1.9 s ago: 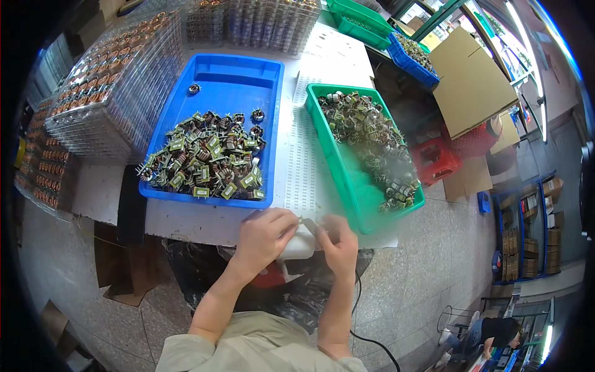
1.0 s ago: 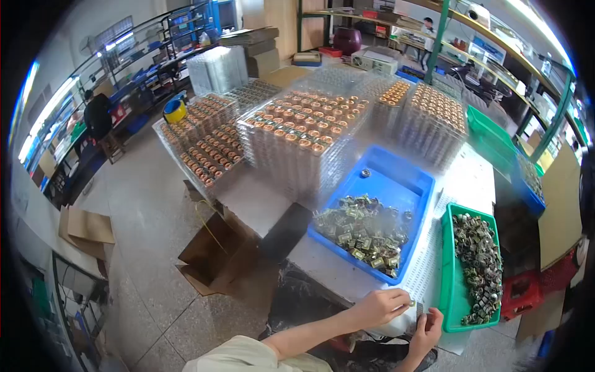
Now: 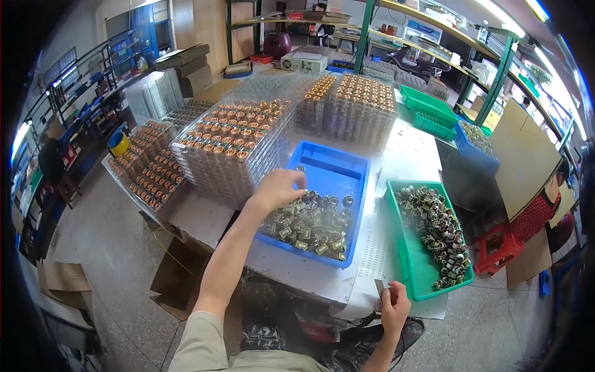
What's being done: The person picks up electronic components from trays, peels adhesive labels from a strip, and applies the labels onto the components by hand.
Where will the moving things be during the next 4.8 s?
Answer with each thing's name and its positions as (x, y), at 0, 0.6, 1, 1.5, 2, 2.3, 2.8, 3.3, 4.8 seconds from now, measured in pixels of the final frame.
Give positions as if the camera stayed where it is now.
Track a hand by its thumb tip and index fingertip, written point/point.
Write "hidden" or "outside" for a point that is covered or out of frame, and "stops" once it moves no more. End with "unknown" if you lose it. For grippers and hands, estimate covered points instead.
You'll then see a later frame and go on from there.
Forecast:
flat metal blade: (380, 288) (378, 287) (381, 289) (383, 291) (385, 286) (380, 281) (369, 280) stops
small coil component: hidden hidden hidden (411, 231) (427, 239) (371, 288) (359, 291) stops
left hand: (301, 192)/(299, 187) (364, 201)/(364, 194) (405, 223)/(403, 219) (404, 239)/(408, 230) (427, 248)/(428, 233) (368, 295)/(372, 283) (357, 297)/(362, 285) stops
right hand: (385, 290)/(389, 285) (385, 291)/(390, 285) (388, 293)/(391, 285) (388, 295)/(391, 287) (390, 290)/(393, 282) (384, 285)/(390, 277) (375, 284)/(380, 276) stops

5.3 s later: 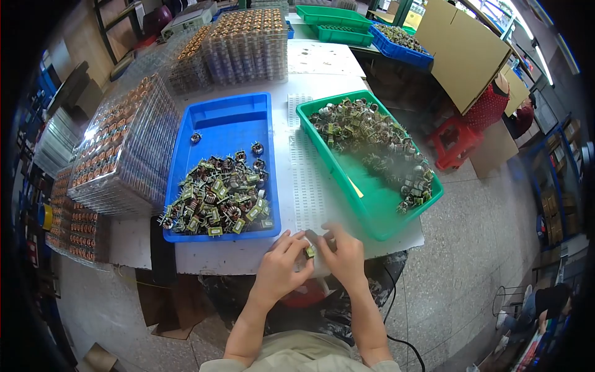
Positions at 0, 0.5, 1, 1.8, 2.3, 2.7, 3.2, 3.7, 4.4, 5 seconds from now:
small coil component: (309, 252) (308, 254) (306, 254) (299, 242) (300, 242) (299, 242) (300, 241) (301, 240) (298, 248) hidden
left hand: (308, 258)/(306, 245) (307, 262)/(305, 249) (307, 260)/(304, 247) (296, 247)/(293, 238) (295, 249)/(292, 241) (295, 248)/(293, 241) (296, 249)/(297, 242) (294, 250)/(297, 243) (294, 255)/(292, 249) (267, 183)/(258, 181)

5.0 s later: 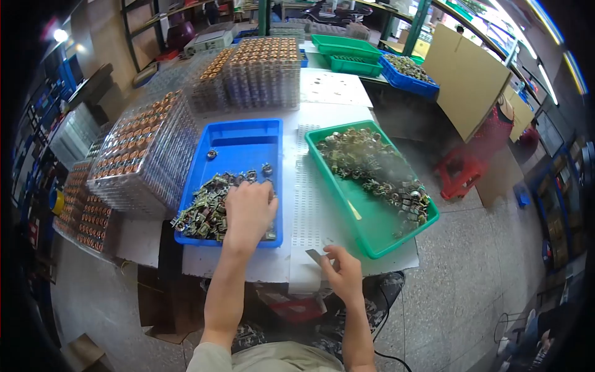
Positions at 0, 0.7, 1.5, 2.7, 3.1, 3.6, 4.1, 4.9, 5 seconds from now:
flat metal blade: (315, 256) (320, 259) (316, 257) (316, 253) (327, 250) stops
small coil component: hidden hidden (363, 173) (301, 285) (309, 261) (315, 262) stops
left hand: (274, 200)/(266, 197) (372, 190)/(372, 179) (366, 158)/(370, 160) (305, 287)/(306, 287) (310, 267)/(309, 254) (314, 269)/(313, 255) stops
right hand: (324, 259)/(327, 249) (325, 260)/(327, 252) (324, 260)/(326, 252) (324, 255)/(326, 248) (336, 253)/(339, 249) stops

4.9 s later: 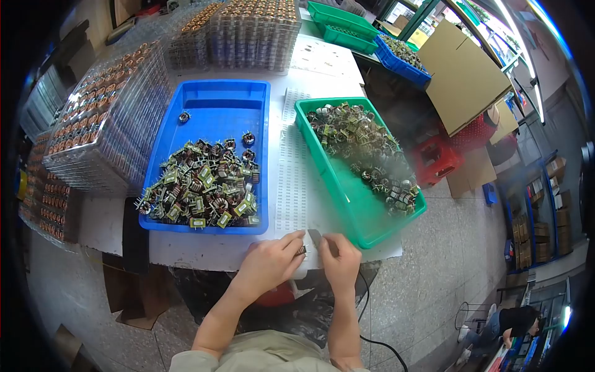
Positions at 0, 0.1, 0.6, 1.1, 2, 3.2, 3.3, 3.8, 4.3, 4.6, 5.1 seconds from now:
left hand: (301, 258)/(300, 244) (302, 258)/(301, 243) (303, 258)/(303, 242) (300, 260)/(300, 247) (293, 249)/(291, 239) stops

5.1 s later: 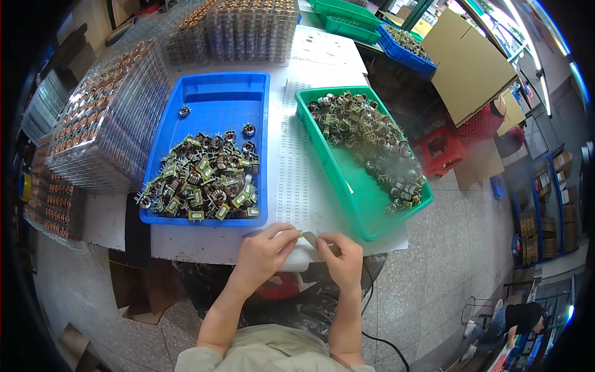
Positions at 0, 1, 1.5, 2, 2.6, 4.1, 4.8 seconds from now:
flat metal blade: (311, 238) (314, 236) (313, 238) (323, 234) (309, 230) stops
small coil component: (297, 234) (262, 230) (220, 162) hidden hidden hidden hidden
left hand: (294, 242)/(297, 235) (256, 235)/(253, 231) (222, 164)/(216, 157) (311, 247)/(313, 235) (298, 250)/(292, 236) (299, 249)/(299, 233) (299, 249)/(297, 236)

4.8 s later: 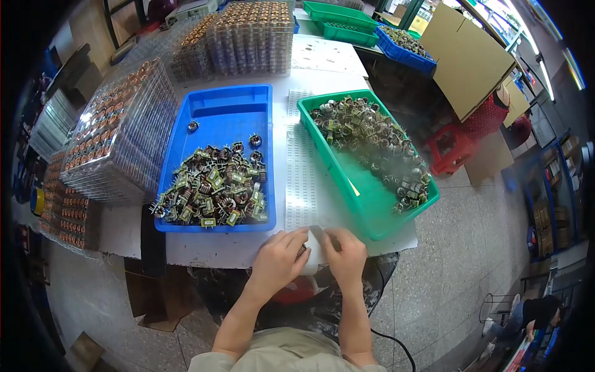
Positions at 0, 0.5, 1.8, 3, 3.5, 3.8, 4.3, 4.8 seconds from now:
flat metal blade: (316, 232) (316, 234) (315, 245) (313, 244) (312, 243) (312, 243) (312, 244) (316, 241)
left hand: (308, 251)/(305, 238) (306, 251)/(303, 239) (294, 251)/(292, 237) (295, 249)/(294, 239) (296, 249)/(294, 240) (296, 250)/(295, 241) stops

